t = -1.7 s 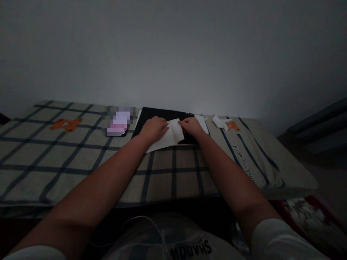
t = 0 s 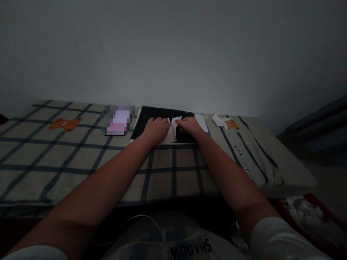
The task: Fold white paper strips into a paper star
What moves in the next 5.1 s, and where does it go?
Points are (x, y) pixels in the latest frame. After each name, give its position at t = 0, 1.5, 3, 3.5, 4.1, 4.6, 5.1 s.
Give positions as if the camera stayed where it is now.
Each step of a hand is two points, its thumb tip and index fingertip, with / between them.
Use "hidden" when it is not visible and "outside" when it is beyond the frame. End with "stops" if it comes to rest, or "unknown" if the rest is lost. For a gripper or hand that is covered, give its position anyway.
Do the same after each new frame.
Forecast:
white paper folded into a triangle: (168, 135) (166, 132) (167, 128) (166, 126) (165, 121) stops

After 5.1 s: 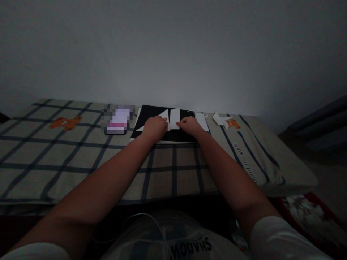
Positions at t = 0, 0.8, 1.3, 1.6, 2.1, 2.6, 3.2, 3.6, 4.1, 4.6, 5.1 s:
white paper folded into a triangle: (164, 117) (162, 116) (162, 116) (162, 118) (162, 125) stops
white paper strip: (175, 119) (175, 119) (178, 119) (180, 119) (169, 109) (164, 112) (172, 111) (170, 114) (170, 116) (169, 119) (170, 119)
right hand: (177, 123)/(179, 128) (176, 123)/(180, 129) (180, 126)/(182, 131) (183, 126)/(184, 129) (173, 120)/(175, 121) (172, 122)/(170, 114) (175, 113)/(177, 115) (175, 114)/(176, 116) stops

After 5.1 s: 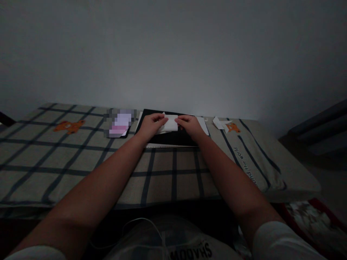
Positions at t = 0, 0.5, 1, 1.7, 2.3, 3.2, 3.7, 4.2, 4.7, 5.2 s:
left hand: (168, 119)/(167, 118) (169, 122)/(168, 122) (168, 119)/(168, 119) (166, 115)/(166, 114) (163, 113)/(163, 113) (163, 113)/(163, 113) (160, 113)/(160, 114) (163, 116)/(163, 116) (171, 122)/(171, 123) (172, 126)/(173, 124)

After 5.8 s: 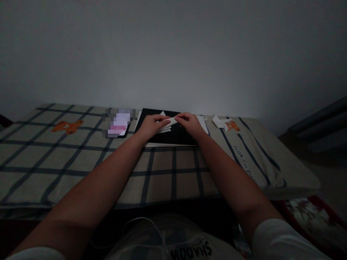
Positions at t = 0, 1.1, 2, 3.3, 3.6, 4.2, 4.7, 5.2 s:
left hand: (170, 121)/(170, 119) (171, 124)/(169, 125) (169, 120)/(168, 119) (168, 120)/(167, 120) (169, 121)/(167, 121) (168, 119)/(166, 118) (167, 117)/(165, 117) (165, 116)/(164, 116)

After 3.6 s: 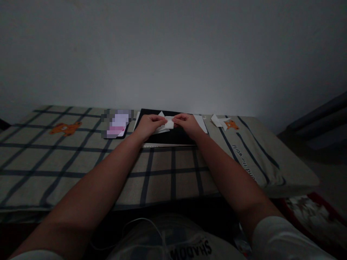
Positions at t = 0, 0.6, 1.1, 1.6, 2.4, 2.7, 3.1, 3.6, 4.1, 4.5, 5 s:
white paper strip: (169, 123) (168, 120) (168, 119) (166, 116) (169, 117) (169, 117) (169, 120) stops

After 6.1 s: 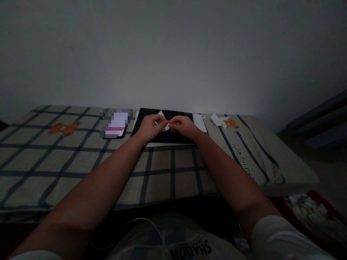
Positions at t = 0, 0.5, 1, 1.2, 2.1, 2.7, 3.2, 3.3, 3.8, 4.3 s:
white paper strip: (168, 124) (166, 121) (173, 117) (195, 114) (201, 116) stops
left hand: (168, 122)/(167, 124) (165, 118)/(164, 120) (164, 117)/(164, 120) (165, 120)/(165, 120) (168, 130)/(161, 113) (168, 127)/(166, 119) (162, 126)/(163, 115) (160, 123)/(161, 114) (161, 117)/(161, 115) (157, 113)/(157, 113)
right hand: (168, 126)/(168, 126) (166, 127)/(166, 123) (176, 117)/(175, 119) (196, 113)/(196, 115) (169, 131)/(166, 125) (172, 129)/(169, 130) (174, 129)/(169, 129) (176, 127)/(170, 126) (175, 120)/(174, 119) (174, 122)/(173, 122)

